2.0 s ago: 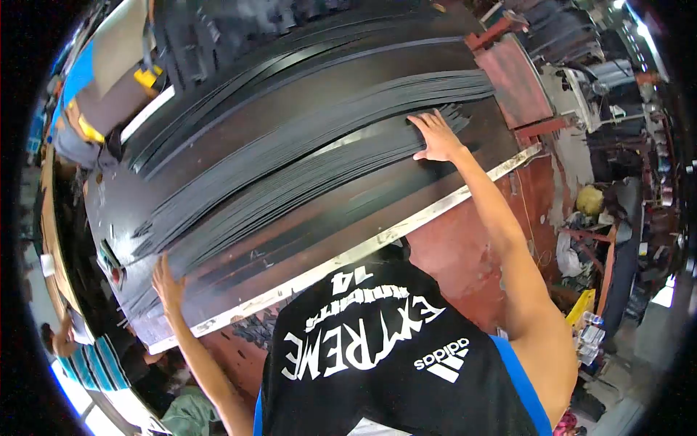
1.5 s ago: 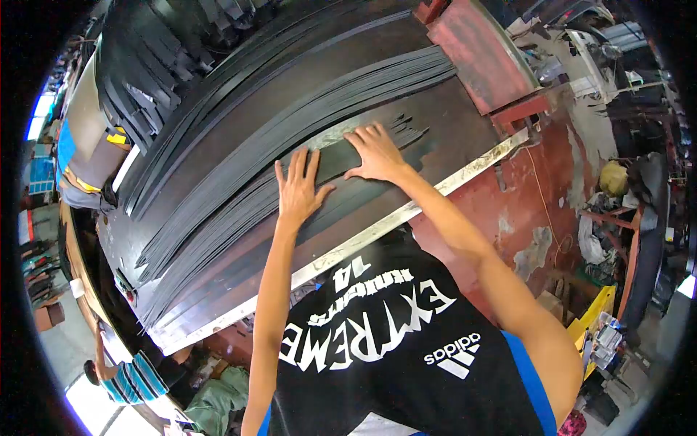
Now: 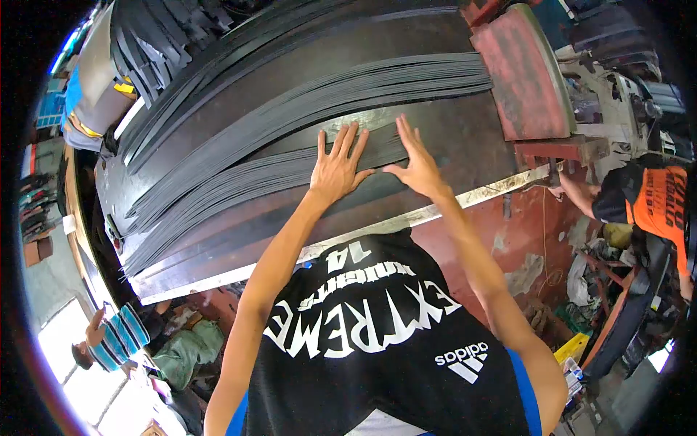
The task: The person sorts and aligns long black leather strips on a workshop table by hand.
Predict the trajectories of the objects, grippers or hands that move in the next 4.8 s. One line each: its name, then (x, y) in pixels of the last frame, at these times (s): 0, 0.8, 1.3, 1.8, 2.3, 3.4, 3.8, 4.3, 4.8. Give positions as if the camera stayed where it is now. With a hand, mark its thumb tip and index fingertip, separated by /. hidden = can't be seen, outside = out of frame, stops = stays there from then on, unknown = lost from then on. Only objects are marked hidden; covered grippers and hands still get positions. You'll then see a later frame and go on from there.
bundle of long black leather strips: (256, 178) (264, 177) (260, 179) (256, 180) (250, 182) (258, 175) (310, 150) (330, 141) (315, 141)
left hand: (373, 171)/(367, 132) (369, 174)/(373, 145) (369, 175)/(371, 141) (370, 174)/(369, 138) (368, 175)/(358, 133) (308, 179)/(305, 147) (378, 152)/(385, 119) (405, 135)/(410, 103) (403, 130)/(406, 96)
right hand: (387, 169)/(404, 116) (378, 170)/(399, 136) (379, 171)/(405, 131) (374, 173)/(394, 118) (378, 171)/(380, 118) (395, 154)/(379, 111) (424, 144)/(464, 121) (435, 130)/(482, 112) (429, 120)/(477, 105)

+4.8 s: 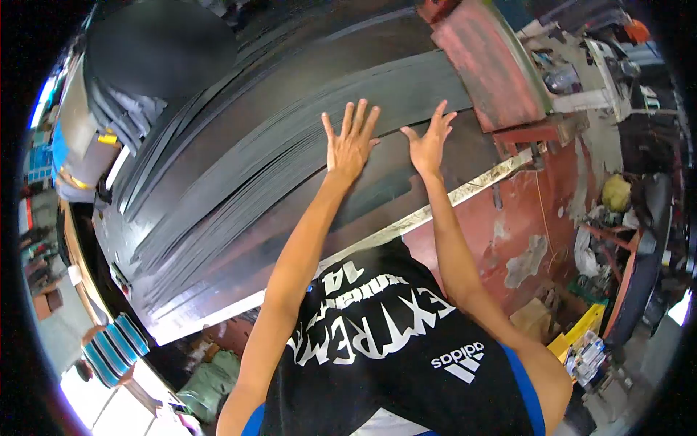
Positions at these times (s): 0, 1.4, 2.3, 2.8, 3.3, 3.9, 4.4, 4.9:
bundle of long black leather strips: (296, 167) (234, 194) (244, 197) (265, 184) stops
black leather strip marked XL: hidden (205, 286) (258, 255) (294, 236) (292, 232) (284, 221) (257, 237) (253, 236)
black leather strip marked L: hidden (319, 210) (319, 210) (319, 210) (309, 222) (317, 198) (302, 212) (302, 212)
left hand: (378, 142)/(375, 108) (183, 266)/(153, 276) (187, 270)/(164, 257) (196, 294)/(189, 284) (194, 293)/(188, 284) (211, 270)/(203, 261) (189, 295)/(182, 283) (179, 306)/(174, 293)
right hand: (401, 128)/(447, 104) (264, 202)/(284, 157) (289, 189)/(332, 153) (338, 216)/(337, 194) (336, 232)/(330, 219) (381, 184)/(378, 166) (313, 208)/(310, 207) (364, 165)/(360, 159)

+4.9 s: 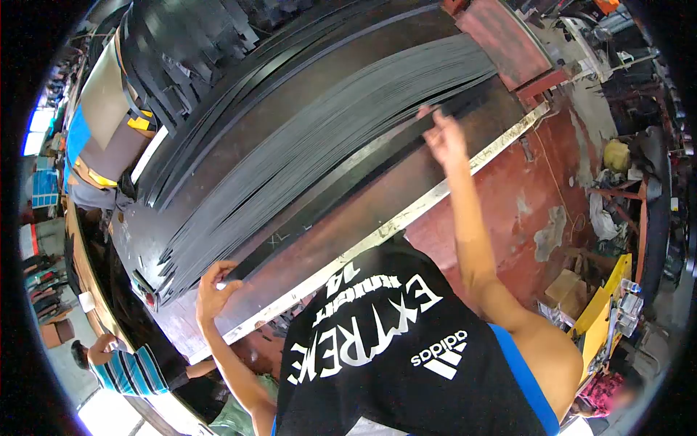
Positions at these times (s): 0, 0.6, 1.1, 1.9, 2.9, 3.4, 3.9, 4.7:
black leather strip marked XL: (338, 185) (331, 150) (329, 142) (300, 152) (309, 166) stops
left hand: (240, 283)/(233, 269) (188, 275)/(184, 274) (183, 263)/(180, 261) (267, 348)/(266, 347) (189, 329)/(185, 326) (189, 327)/(184, 324) (155, 268)/(153, 262) (169, 281)/(168, 278)
right hand: (439, 109)/(433, 107) (453, 69)/(455, 74) (443, 66)/(452, 70) (364, 89)/(367, 84) (181, 264)/(176, 257) (171, 251)/(166, 247) (170, 247)/(164, 244) (177, 254)/(167, 243)

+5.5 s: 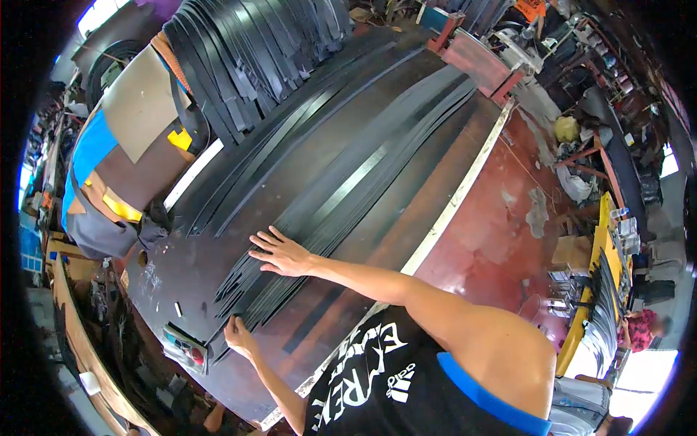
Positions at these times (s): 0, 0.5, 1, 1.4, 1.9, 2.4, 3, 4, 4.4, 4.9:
small bunch of black leather strips: hidden hidden hidden hidden hidden hidden (261, 243) (268, 232) (279, 225) (286, 220)
left hand: (236, 319)/(230, 316) (236, 315)/(235, 316) (234, 316)/(235, 319) (233, 317)/(236, 321) (219, 348)/(220, 346) (236, 370)/(235, 368) (211, 318)/(208, 313) (203, 303)/(200, 295) (203, 302)/(200, 296) (212, 302)/(209, 296)
right hand: (262, 271)/(249, 253) (263, 268)/(251, 249) (264, 267)/(253, 249) (266, 266)/(254, 249) (266, 266)/(251, 254) (269, 285)/(259, 276) (269, 278)/(259, 272) (248, 251)/(246, 247) (253, 251)/(248, 246) (263, 246)/(257, 243)

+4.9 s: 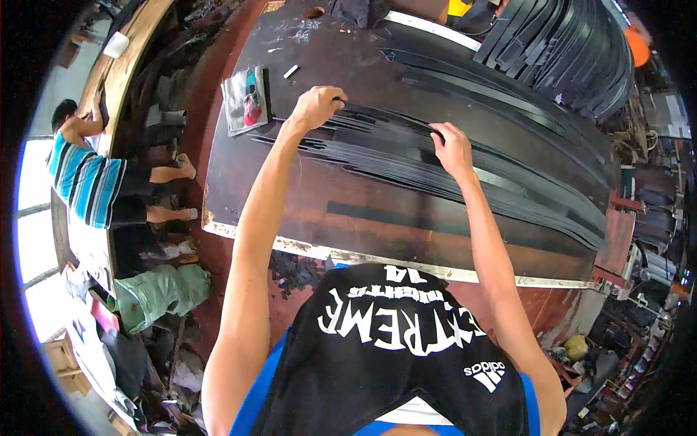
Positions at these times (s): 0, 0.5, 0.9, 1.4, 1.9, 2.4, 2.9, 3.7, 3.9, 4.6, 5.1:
small bunch of black leather strips: (475, 147) (476, 142) (476, 142) (479, 142) (499, 152) (487, 147) (482, 143) (481, 143) (481, 143) hidden hidden
left hand: (341, 104)/(343, 97) (342, 98)/(344, 92) (336, 102)/(340, 93) (339, 104)/(347, 91) (371, 98)/(375, 95) (364, 100)/(379, 95) (359, 106)/(377, 100) (360, 115)/(373, 110) (343, 120)/(359, 109) (273, 180)/(273, 168) (316, 126)/(320, 118)
right hand: (433, 134)/(432, 127) (454, 136)/(455, 130) (453, 141)/(454, 131) (456, 143)/(456, 131) (477, 147)/(477, 137) (500, 158)/(500, 151) (482, 154)/(482, 138) (457, 153)/(459, 134) (445, 152)/(446, 133) (422, 145)/(425, 122) (405, 154)/(407, 144)

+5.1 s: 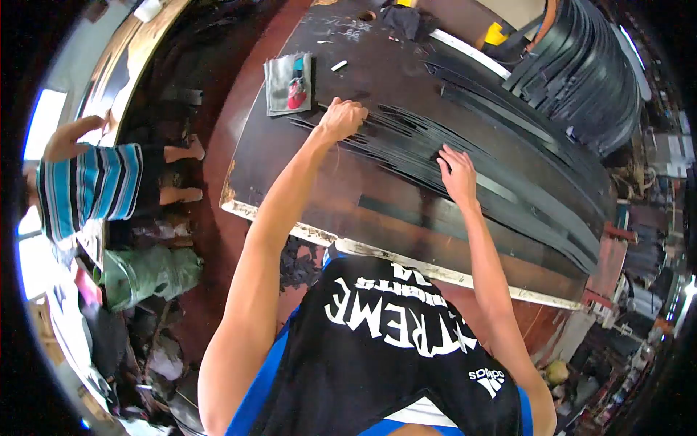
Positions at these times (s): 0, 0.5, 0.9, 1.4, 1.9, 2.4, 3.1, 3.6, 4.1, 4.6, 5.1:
long black leather strip: (470, 167) (473, 168) (457, 153) (405, 125) (453, 156) (466, 264) (469, 269) (474, 268) (450, 263) (413, 251) (405, 247)
left hand: (360, 122)/(364, 115) (365, 109)/(370, 104) (306, 81)/(312, 76) (117, 85)/(119, 75) (79, 155)/(80, 149) (185, 191)/(189, 187) (244, 204)/(247, 199) (260, 210)/(263, 204) (269, 207)/(271, 195) (299, 224)/(304, 209) (300, 218)/(305, 205)
right hand: (440, 160)/(442, 152) (445, 158)/(449, 147) (466, 159)/(470, 160) (458, 151)/(465, 151) (576, 208)/(579, 189) (554, 286)/(558, 271) (529, 290)/(538, 286) (533, 288)/(543, 288) (535, 287)/(543, 288) (476, 279)/(480, 266) (475, 274)/(480, 263)

